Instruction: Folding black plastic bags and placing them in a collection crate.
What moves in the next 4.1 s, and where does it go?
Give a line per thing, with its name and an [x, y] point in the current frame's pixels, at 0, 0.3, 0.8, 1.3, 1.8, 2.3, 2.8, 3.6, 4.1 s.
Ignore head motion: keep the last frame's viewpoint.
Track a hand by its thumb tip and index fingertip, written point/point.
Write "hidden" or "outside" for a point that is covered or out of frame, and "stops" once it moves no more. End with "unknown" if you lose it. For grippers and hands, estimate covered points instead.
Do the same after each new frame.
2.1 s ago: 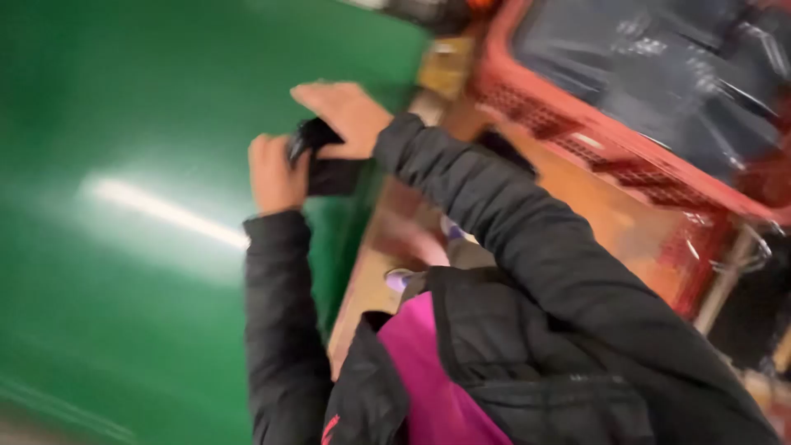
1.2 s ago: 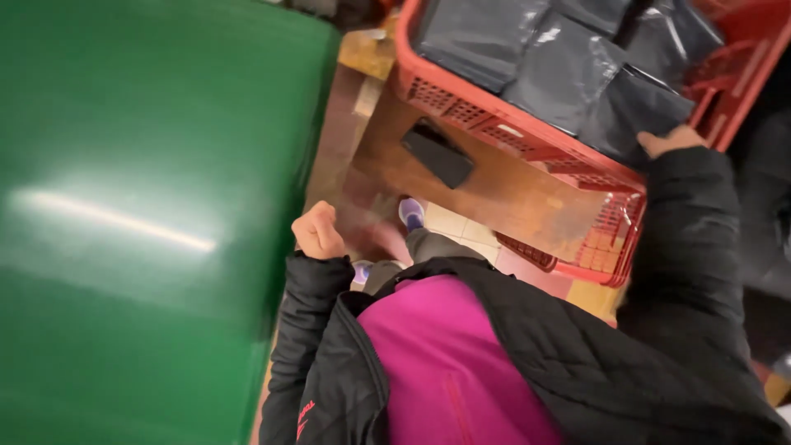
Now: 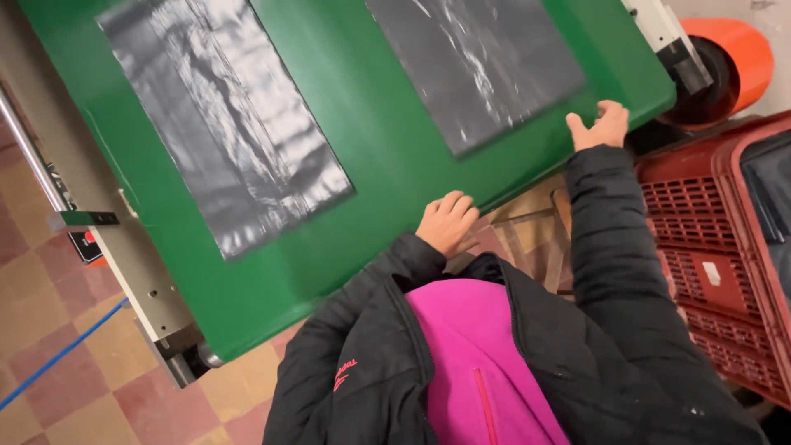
black plastic bag: [476, 59] [483, 57] [467, 66] [447, 106] [448, 106] [436, 131] [454, 112] [486, 124] [482, 119]
black plastic bag: [225, 121] [225, 121] [225, 121] [225, 121] [225, 121] [225, 121] [225, 121] [225, 121] [163, 256]
left hand: [476, 242]/[476, 212] [496, 212]/[497, 170] [473, 199]/[470, 192] [359, 71]/[356, 72] [357, 49]/[344, 52] [335, 121]/[385, 103] [423, 183]/[415, 158] [453, 113]/[436, 117] [356, 253]/[321, 229]
right hand: [571, 119]/[600, 104] [576, 120]/[609, 105] [605, 105]/[600, 99] [497, 28]/[517, 21] [452, 30]/outside [469, 92]/[465, 88] [493, 130]/[486, 123] [499, 141]/[490, 129] [383, 215]/[383, 190]

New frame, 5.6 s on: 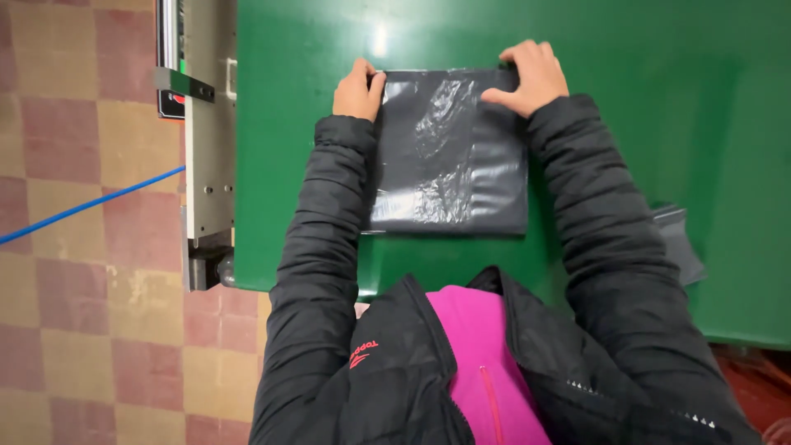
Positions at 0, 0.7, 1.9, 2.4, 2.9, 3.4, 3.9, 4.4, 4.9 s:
black plastic bag: [677, 245] [677, 245] [677, 245] [666, 252] [634, 236] [702, 359] outside hidden hidden
black plastic bag: [447, 152] [442, 190] [506, 200] [669, 253] [632, 235] [714, 371] outside hidden hidden
left hand: [384, 75]/[373, 75] [327, 160]/[383, 152] [504, 206]/[487, 192] [691, 246]/[679, 232] [667, 240]/[668, 217] outside [683, 383]/[669, 375] [632, 405]/[613, 384] [591, 383]/[572, 365]
right hand: [486, 95]/[505, 59] [498, 228]/[492, 227] [522, 237]/[521, 221] [724, 283]/[763, 289] [694, 277]/[758, 277] outside outside [727, 434]/[723, 410] [579, 327]/[574, 301]

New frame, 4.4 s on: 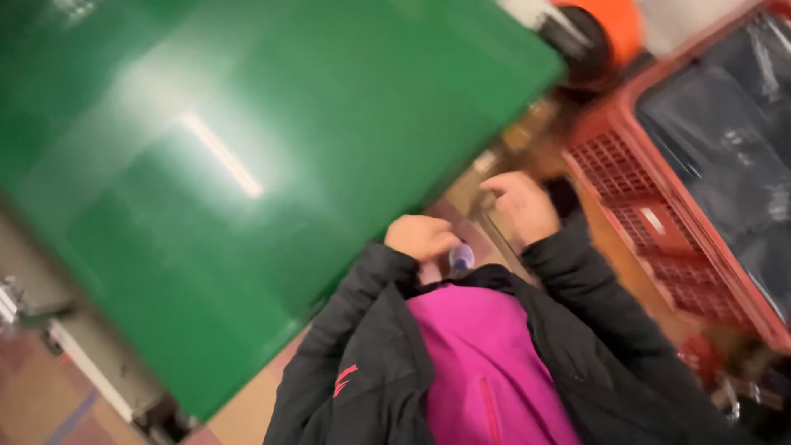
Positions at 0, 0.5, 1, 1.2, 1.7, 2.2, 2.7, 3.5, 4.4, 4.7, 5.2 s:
black plastic bag: hidden hidden outside outside outside [376, 58] [376, 64] [355, 105] [354, 120] [357, 118] [393, 113]
left hand: [456, 241]/[442, 239] [431, 253]/[419, 253] [377, 218]/[368, 223] [395, 236]/[379, 218] [367, 195]/[397, 228] [435, 181]/[413, 140] [408, 181]/[405, 178] [282, 96]/[272, 99] [270, 157]/[311, 130] [332, 180]/[297, 158] [390, 169]/[385, 168]
right hand: [498, 199]/[488, 186] [359, 224]/[337, 210] [366, 185]/[342, 175] [398, 189]/[386, 168] [408, 214]/[401, 220] [492, 87]/[531, 54] [495, 76]/[493, 51] [384, 46]/[394, 27] [412, 126]/[404, 122] [419, 136]/[410, 131] [401, 186]/[381, 175]

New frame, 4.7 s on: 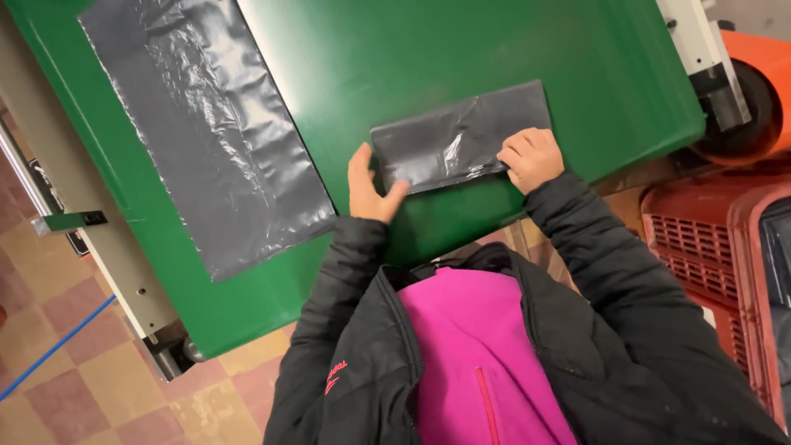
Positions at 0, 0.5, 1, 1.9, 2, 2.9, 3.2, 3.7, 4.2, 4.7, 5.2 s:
black plastic bag: [460, 136] [493, 134] [502, 130] [475, 146] stops
black plastic bag: [208, 126] [208, 126] [208, 126] [201, 194] [194, 203] [262, 161] [253, 161] [240, 203] [238, 220] [313, 206] [378, 200]
left hand: [402, 183]/[371, 148] [464, 186]/[457, 182] [466, 117]/[450, 117] [289, 225]/[282, 221] [280, 250]/[268, 245] [201, 132]/[194, 132] [235, 146]/[217, 136] [178, 211]/[220, 184] [246, 252]/[242, 248] [291, 198]/[295, 199] [353, 202]/[339, 194]
right hand: [509, 163]/[502, 156] [467, 206]/[451, 188] [529, 154]/[517, 143] [300, 229]/[284, 218] [304, 230]/[296, 232] [283, 94]/[277, 75] [302, 107]/[297, 88] [291, 203]/[279, 200] [289, 247]/[259, 232] [349, 214]/[341, 201] [419, 195]/[432, 182]

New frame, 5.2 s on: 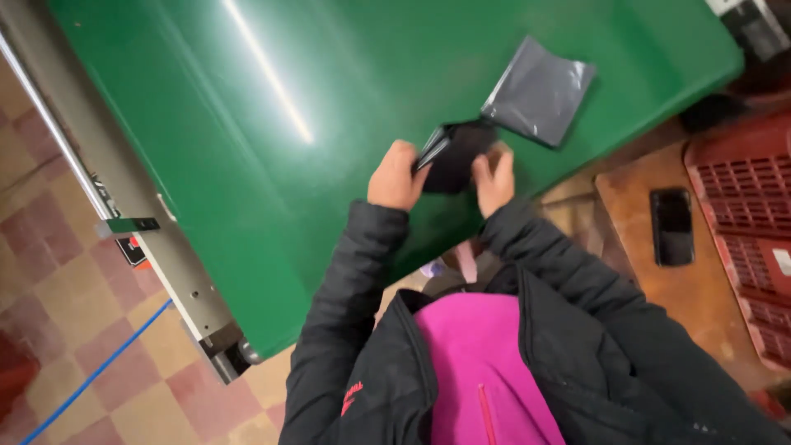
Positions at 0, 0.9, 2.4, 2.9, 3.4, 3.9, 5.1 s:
black plastic bag: [539, 93] [562, 110] hidden hidden hidden hidden hidden
black plastic bag: [455, 156] [575, 102] hidden hidden hidden hidden hidden
black plastic bag: hidden hidden outside outside [467, 25] [474, 28] [454, 51]
left hand: [426, 164]/[412, 156] [547, 95]/[539, 79] [589, 167]/[589, 147] [476, 180]/[459, 192] [490, 176]/[487, 141] [510, 171]/[493, 140] [368, 29]/[357, 26]
right hand: [479, 159]/[490, 144] [588, 101]/[643, 38] outside [627, 100]/[647, 75] [581, 77]/[624, 58] [570, 88]/[606, 68] outside

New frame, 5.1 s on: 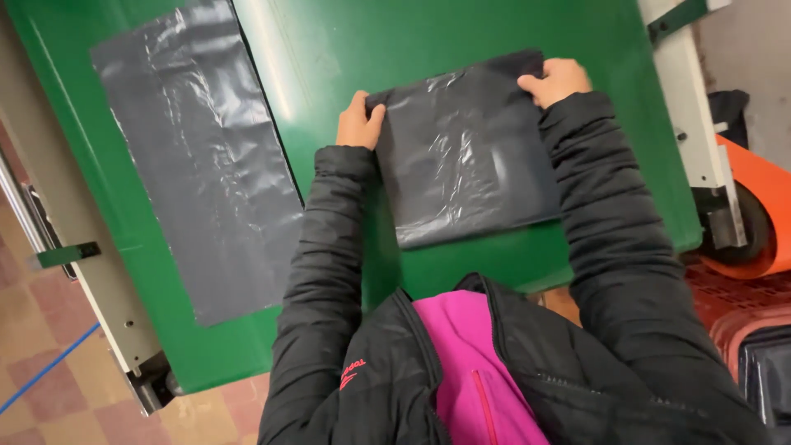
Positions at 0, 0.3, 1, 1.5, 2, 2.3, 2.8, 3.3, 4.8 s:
black plastic bag: [465, 151] [478, 149] [473, 172] [488, 175] [512, 169] [521, 175] [501, 182] stops
black plastic bag: [200, 161] [200, 161] [200, 161] [200, 161] [200, 161] [200, 161] [226, 217] [222, 217] [275, 194]
left hand: [383, 104]/[372, 97] [393, 96]/[377, 86] [358, 150]/[408, 142] [434, 224]/[433, 222] [469, 145]/[480, 165] [483, 172]/[465, 164] [315, 292]/[284, 260] [249, 299]/[246, 297] [221, 181]/[249, 174]
right hand: [524, 77]/[541, 82] [500, 85]/[511, 49] [512, 198]/[506, 192] [485, 224]/[475, 200] [521, 199]/[517, 183] [545, 203]/[542, 189] [336, 253]/[334, 227] [326, 282]/[320, 279] [281, 144]/[277, 135]

